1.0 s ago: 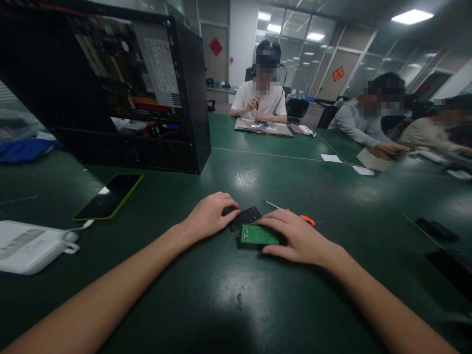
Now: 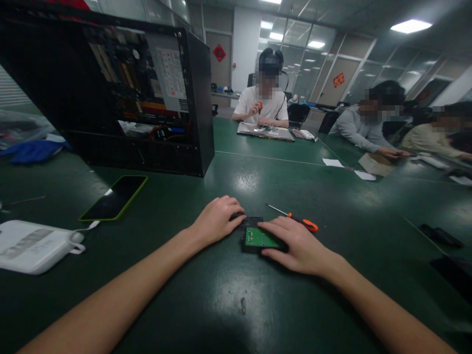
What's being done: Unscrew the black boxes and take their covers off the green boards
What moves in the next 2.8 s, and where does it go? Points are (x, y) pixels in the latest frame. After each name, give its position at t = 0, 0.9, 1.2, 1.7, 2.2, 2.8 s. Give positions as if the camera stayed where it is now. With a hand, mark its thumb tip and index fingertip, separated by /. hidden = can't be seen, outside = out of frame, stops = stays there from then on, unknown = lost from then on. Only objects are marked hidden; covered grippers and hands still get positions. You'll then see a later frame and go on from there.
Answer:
black box with green board: (264, 240) (403, 225) (409, 227) stops
flat black box cover: (250, 222) (249, 224) (249, 223) (257, 230) (291, 218) (426, 226)
left hand: (244, 218)/(245, 217) (248, 231)/(245, 218) (246, 228)/(247, 217) (252, 231)/(259, 233) (256, 233)/(267, 224) (253, 232)/(267, 224)
right hand: (265, 254)/(257, 226) (387, 201)/(398, 203) (342, 192)/(342, 182) (265, 235)/(257, 230) (297, 226)/(294, 220) (413, 224)/(415, 221)

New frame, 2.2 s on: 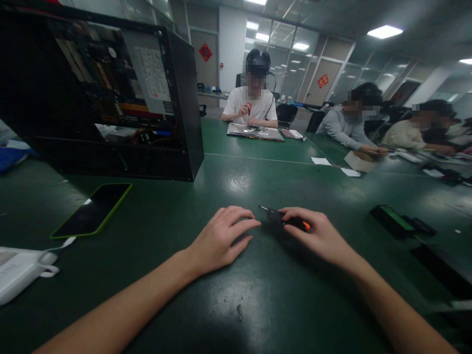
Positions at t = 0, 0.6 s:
flat black box cover: (284, 218) (406, 217)
right hand: (290, 226)/(287, 220) (395, 216)/(396, 213)

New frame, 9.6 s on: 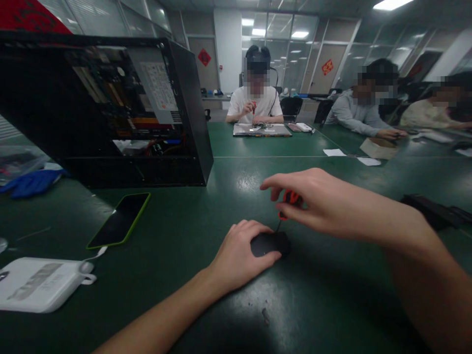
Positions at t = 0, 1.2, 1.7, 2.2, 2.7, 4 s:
orange and black screwdriver: (285, 211) (282, 227) (281, 228) (276, 233) (302, 234) (320, 235)
left hand: (277, 256)/(274, 237) (274, 261)/(270, 238) (274, 261)/(271, 239) (273, 258)/(272, 238) (263, 257)/(270, 238) (276, 256)/(276, 238)
right hand: (281, 208)/(268, 200) (283, 229)/(280, 231) (284, 228)/(279, 229) (284, 238)/(264, 240) (307, 240)/(299, 238) (324, 243)/(312, 239)

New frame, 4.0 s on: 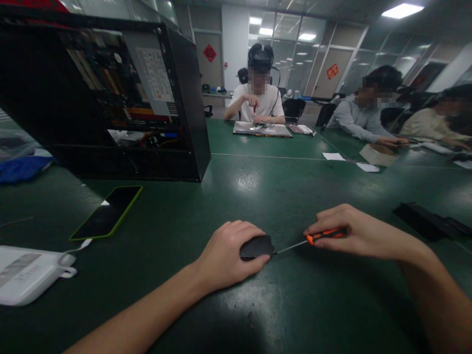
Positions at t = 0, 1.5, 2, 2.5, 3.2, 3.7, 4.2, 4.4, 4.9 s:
orange and black screwdriver: (313, 239) (318, 260) (306, 260) (303, 259) (293, 250) (290, 234) (291, 235) (299, 233) (280, 239)
left hand: (266, 259)/(268, 240) (269, 261)/(267, 239) (270, 261)/(269, 239) (268, 261)/(268, 237) (267, 260)/(266, 235) (266, 264)/(267, 238) (265, 269)/(267, 242) (265, 271)/(268, 242) (255, 270)/(261, 243)
right hand: (316, 248)/(304, 243) (325, 271)/(306, 258) (303, 270)/(302, 273) (301, 270)/(300, 270) (290, 258)/(288, 259) (289, 244)/(285, 237) (291, 243)/(285, 237) (295, 242)/(289, 237) (282, 245)/(270, 238)

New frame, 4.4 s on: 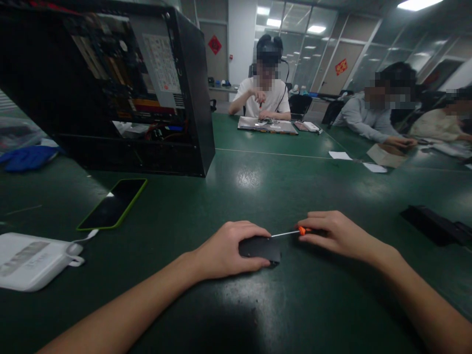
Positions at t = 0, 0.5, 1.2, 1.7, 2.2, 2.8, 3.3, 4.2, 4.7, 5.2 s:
orange and black screwdriver: (304, 231) (284, 237) (284, 237) (283, 236) (283, 236) (293, 220) (292, 219) (297, 223) stops
black box with green board: (260, 254) (258, 254) (262, 256) (261, 254) (263, 255) (265, 258) (267, 259) (265, 253) (265, 253) (285, 264)
flat black box cover: (260, 248) (258, 247) (262, 249) (261, 246) (263, 248) (266, 251) (267, 252) (268, 230) stops
left hand: (269, 268)/(273, 240) (260, 267)/(265, 240) (259, 269)/(265, 241) (254, 264)/(260, 239) (255, 265)/(263, 238) (262, 268)/(267, 239) (264, 269)/(267, 244) (249, 217)/(255, 216) (250, 218)/(255, 217) (249, 221)/(256, 215)
right hand: (301, 240)/(294, 235) (287, 243)/(274, 235) (290, 244)/(276, 233) (290, 246)/(273, 231) (292, 244)/(275, 231) (300, 228)/(291, 220) (299, 227)/(291, 219) (289, 228)/(281, 225) (287, 233)/(281, 221) (293, 281)/(283, 251)

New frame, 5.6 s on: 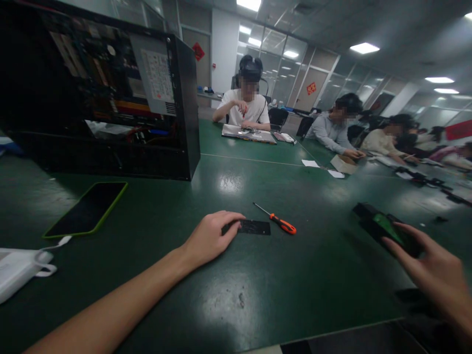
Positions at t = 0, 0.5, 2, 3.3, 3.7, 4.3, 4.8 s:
black box with green board: (392, 234) hidden (402, 253) stops
flat black box cover: (254, 227) (254, 227) (242, 226) (323, 228) (411, 238) (406, 242) (403, 242)
left hand: (240, 224)/(247, 220) (241, 229)/(243, 216) (247, 227)/(253, 226) (234, 231)/(251, 226) (241, 236)/(255, 234) (243, 238)/(257, 238) (244, 240)/(257, 241)

